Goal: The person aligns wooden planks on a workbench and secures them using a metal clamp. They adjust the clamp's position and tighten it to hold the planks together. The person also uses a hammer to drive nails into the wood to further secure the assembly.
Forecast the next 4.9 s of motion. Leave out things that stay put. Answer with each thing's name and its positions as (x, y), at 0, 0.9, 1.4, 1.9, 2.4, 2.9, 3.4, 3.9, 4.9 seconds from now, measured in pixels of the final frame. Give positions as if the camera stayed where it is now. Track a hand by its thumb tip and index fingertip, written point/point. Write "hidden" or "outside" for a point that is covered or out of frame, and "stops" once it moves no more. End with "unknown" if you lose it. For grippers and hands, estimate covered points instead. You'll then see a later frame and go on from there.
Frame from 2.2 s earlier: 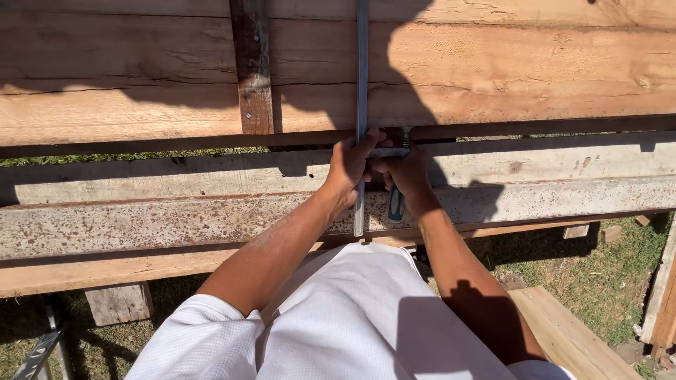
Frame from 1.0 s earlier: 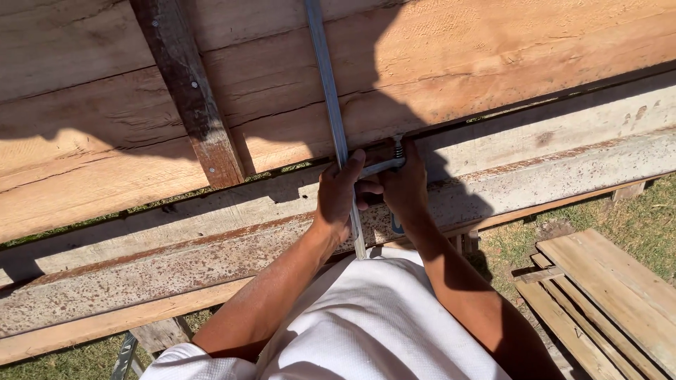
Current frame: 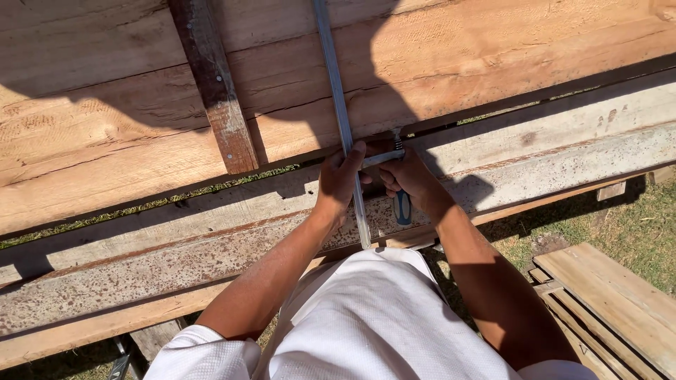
metal bar clamp with blue handle: (341, 111) (340, 105) (341, 106) (345, 110) (342, 95) (344, 100) stops
left hand: (362, 139)/(367, 155) (376, 140)/(373, 160) (376, 144)/(374, 165) (376, 141)/(377, 160) (375, 146)/(373, 159) (377, 144)/(373, 161) (378, 145)/(378, 167) (374, 142)/(372, 166) (376, 143)/(372, 168)
right hand: (380, 164)/(373, 161) (369, 161)/(378, 149) (384, 156)/(389, 139) (381, 150)/(389, 139) (396, 164)/(394, 159) (393, 161)/(390, 151) (404, 169)/(399, 157) (398, 184)/(394, 178) (396, 184)/(407, 182)

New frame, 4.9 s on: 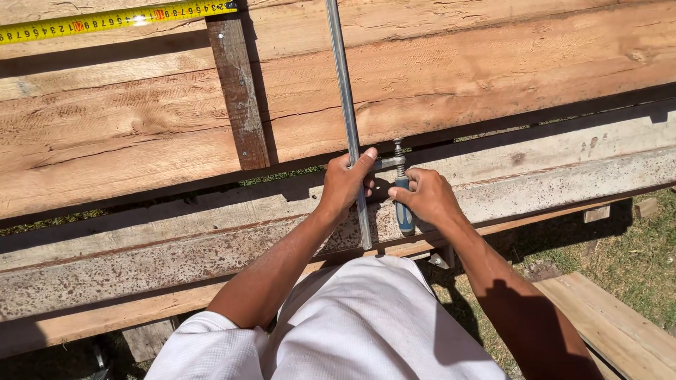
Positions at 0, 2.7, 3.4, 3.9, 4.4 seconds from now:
metal bar clamp with blue handle: (350, 116) (350, 178) (331, 175) (336, 153) (336, 153)
left hand: (376, 149)/(372, 173) (415, 239)/(403, 252) (439, 300)/(431, 293) (382, 294)/(383, 282) (215, 378)/outside
right hand: (393, 193)/(403, 192) (422, 189)/(416, 166) (423, 207)/(417, 184) unknown

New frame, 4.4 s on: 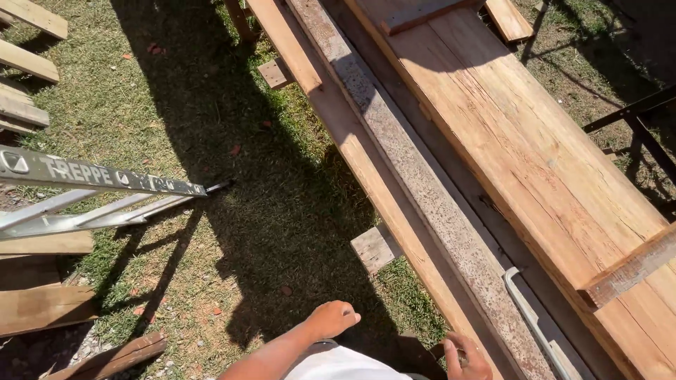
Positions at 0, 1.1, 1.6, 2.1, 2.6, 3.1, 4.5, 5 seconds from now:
left hand: (359, 316)/(345, 323) (360, 160)/(362, 154) (473, 123)/(481, 105) (501, 126)/(511, 105) stops
right hand: (447, 341)/(445, 338) (538, 162)/(564, 162) (538, 164)/(561, 166) (539, 162)/(564, 160) (541, 169)/(566, 165) stops

